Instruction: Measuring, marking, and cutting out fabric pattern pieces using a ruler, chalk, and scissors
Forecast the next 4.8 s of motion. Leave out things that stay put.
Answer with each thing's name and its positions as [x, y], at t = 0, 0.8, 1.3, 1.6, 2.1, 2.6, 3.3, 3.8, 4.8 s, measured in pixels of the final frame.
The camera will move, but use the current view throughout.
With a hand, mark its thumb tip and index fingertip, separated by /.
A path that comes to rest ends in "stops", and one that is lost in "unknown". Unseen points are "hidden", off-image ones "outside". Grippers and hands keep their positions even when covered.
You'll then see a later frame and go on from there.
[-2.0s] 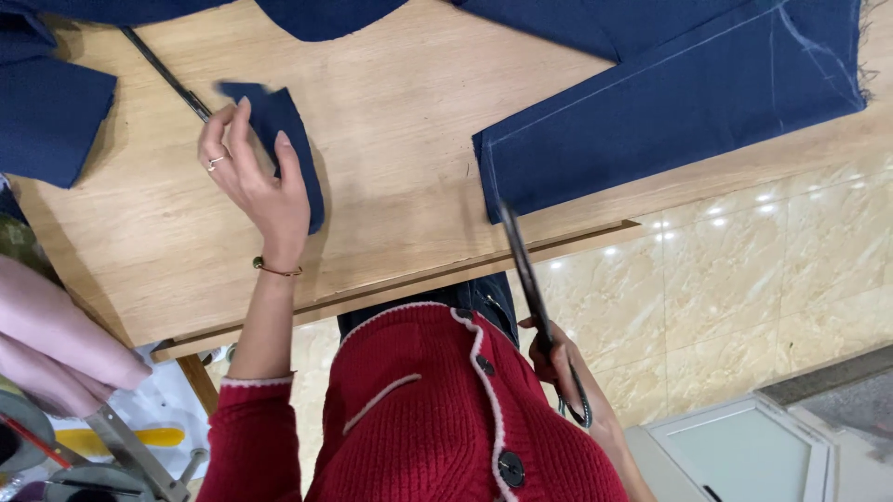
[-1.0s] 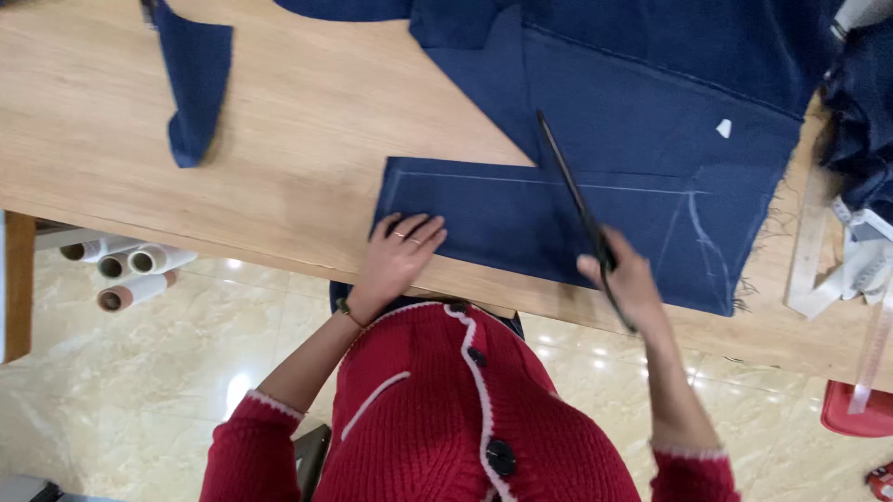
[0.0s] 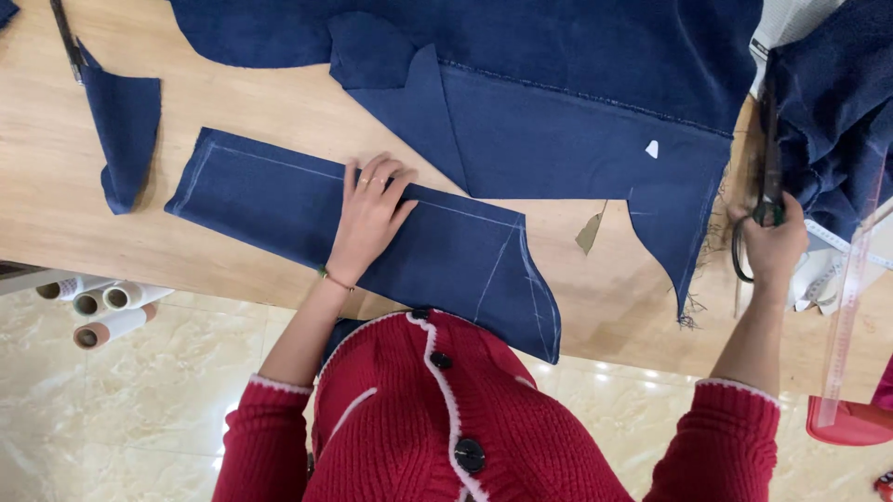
black tailor's scissors: [767, 192] [737, 218] stops
chalk-marked blue sleeve piece: [377, 237] [355, 241] [366, 231] [393, 118] [423, 201] [438, 204] [422, 204] [410, 206] outside
left hand: [414, 200]/[414, 175] [372, 309]/[374, 296] [243, 247]/[247, 224] outside [256, 296]/[268, 295] [241, 314]/[245, 310] [232, 290]/[227, 273] [208, 280]/[205, 281] unknown
right hand: [733, 206]/[777, 188] [446, 329]/[448, 281] [537, 298]/[523, 278] [700, 220]/[701, 212] [549, 289]/[551, 268] [551, 317]/[549, 303] [508, 327]/[515, 302] [513, 327]/[524, 304] [89, 226]/[78, 209]

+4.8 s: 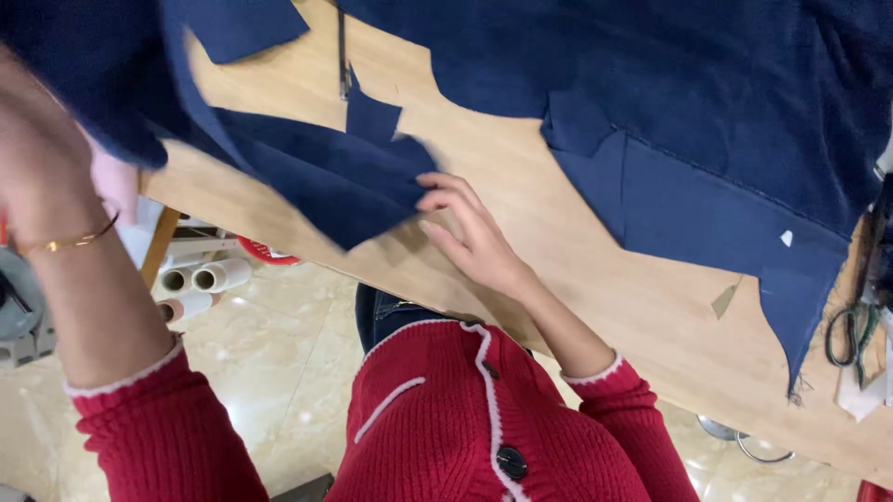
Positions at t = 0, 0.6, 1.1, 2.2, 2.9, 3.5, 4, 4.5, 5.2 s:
chalk-marked blue sleeve piece: [244, 139] [240, 118] stops
large blue fabric sheet: [684, 77] [684, 77] [684, 77] [813, 143] [699, 143] [673, 198] [634, 180] [605, 181] [615, 178]
frayed blue fabric offcut strip: [698, 209] [712, 220] [714, 234] outside outside stops
white tailor's chalk: [787, 238] [787, 238] [782, 239] hidden [829, 289] [803, 386] [718, 268] [689, 281] [760, 346]
right hand: [436, 221]/[429, 206] [607, 180]/[632, 161] [779, 248]/[790, 250] outside [820, 289]/[826, 292] [801, 380]/[808, 387] [716, 270]/[723, 272] [687, 281]/[692, 287] [762, 344]/[764, 350]

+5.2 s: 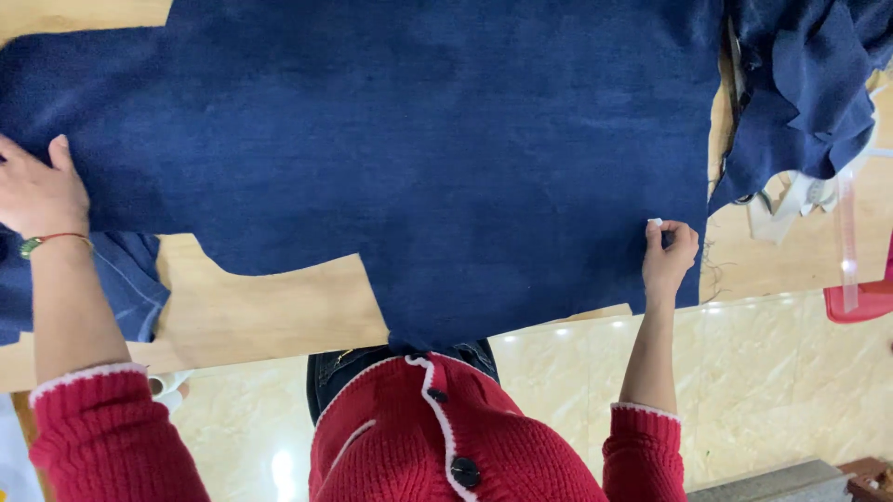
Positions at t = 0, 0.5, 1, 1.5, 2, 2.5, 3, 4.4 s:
chalk-marked blue sleeve piece: [98, 286] [26, 283] [12, 267] [35, 235] outside [117, 444] [375, 164] [459, 14]
large blue fabric sheet: [443, 227] [452, 296] stops
white tailor's chalk: [654, 223] [708, 176] [693, 183] stops
right hand: [656, 221]/[659, 226] [720, 165]/[738, 161] [556, 167]/[568, 150] [302, 248]/[297, 222] outside [346, 344]/[340, 320] [561, 171]/[576, 159] [707, 40]/[697, 26]

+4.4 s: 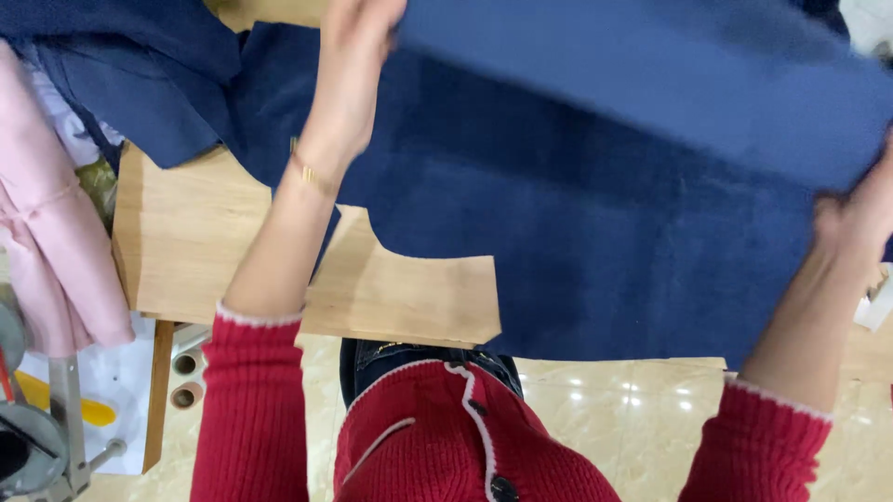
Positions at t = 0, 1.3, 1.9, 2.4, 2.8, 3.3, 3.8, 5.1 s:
chalk-marked blue sleeve piece: [642, 77] [555, 167] [558, 169] [550, 167] [560, 155] [554, 169] [552, 165] [538, 164]
right hand: [887, 130]/[872, 118] [691, 238]/[696, 242] [719, 181]/[735, 187] [741, 200]/[747, 200] [644, 263]/[678, 250] [631, 278]/[633, 268] [708, 194]/[728, 188] [673, 87]/[701, 72]

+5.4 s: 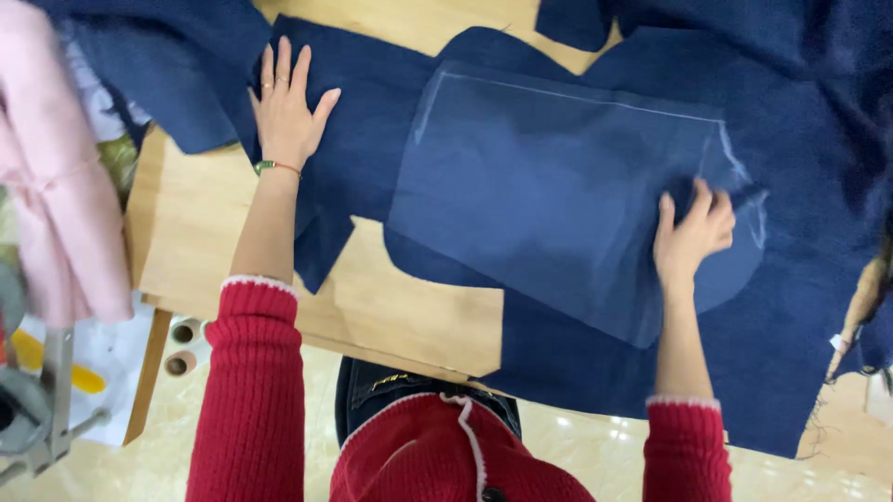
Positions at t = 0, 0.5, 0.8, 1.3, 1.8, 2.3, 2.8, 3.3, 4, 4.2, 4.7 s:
left hand: [338, 88]/[308, 45] [367, 219]/[359, 203] [394, 245]/[401, 241] [398, 241]/[391, 244] [395, 223]/[386, 231] [394, 216]/[384, 225] [425, 117]/[418, 123] [425, 171]/[409, 144] [418, 175]/[405, 148] [416, 179]/[398, 150] [409, 185]/[390, 160]
right hand: [672, 194]/[703, 179] [705, 310]/[719, 313] [696, 279]/[705, 298] [708, 274]/[734, 283] [667, 297]/[726, 284] [673, 303]/[719, 282] [746, 226]/[761, 249] [700, 291]/[755, 289] [665, 314]/[671, 305] [669, 315]/[675, 306] [684, 311]/[694, 306]

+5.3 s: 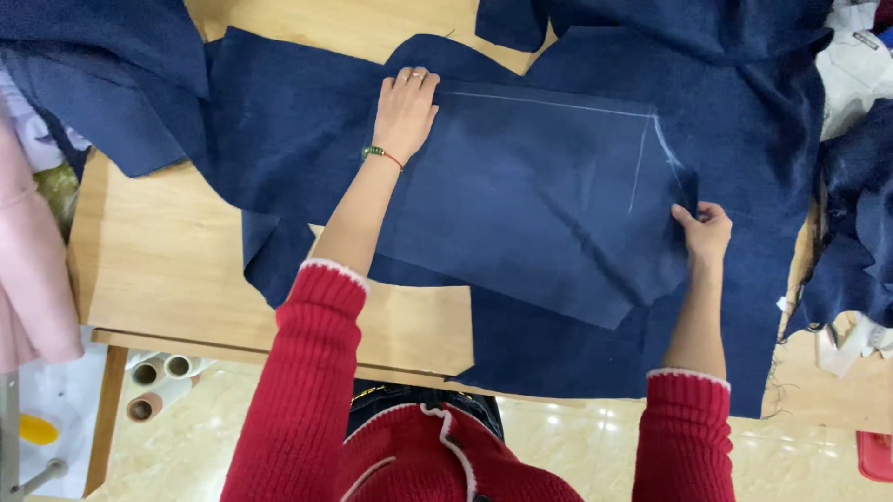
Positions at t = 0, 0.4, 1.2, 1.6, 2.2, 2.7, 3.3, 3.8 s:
chalk-marked blue sleeve piece: [537, 195] [550, 188] [539, 192] [527, 194] [519, 200] [510, 207] [538, 195] [521, 187]
left hand: [434, 107]/[435, 83] [443, 87]/[440, 79] [516, 185]/[518, 156] [409, 175]/[394, 142] [297, 192]/[287, 168] [384, 248]/[385, 239] [337, 130]/[332, 123] [379, 103]/[367, 104]
right hand: [674, 204]/[697, 204] [715, 186]/[725, 190] [549, 168]/[560, 143] [586, 178]/[602, 158] [470, 287]/[486, 263] [507, 311]/[504, 291] [623, 286]/[643, 285] [628, 279]/[632, 285]

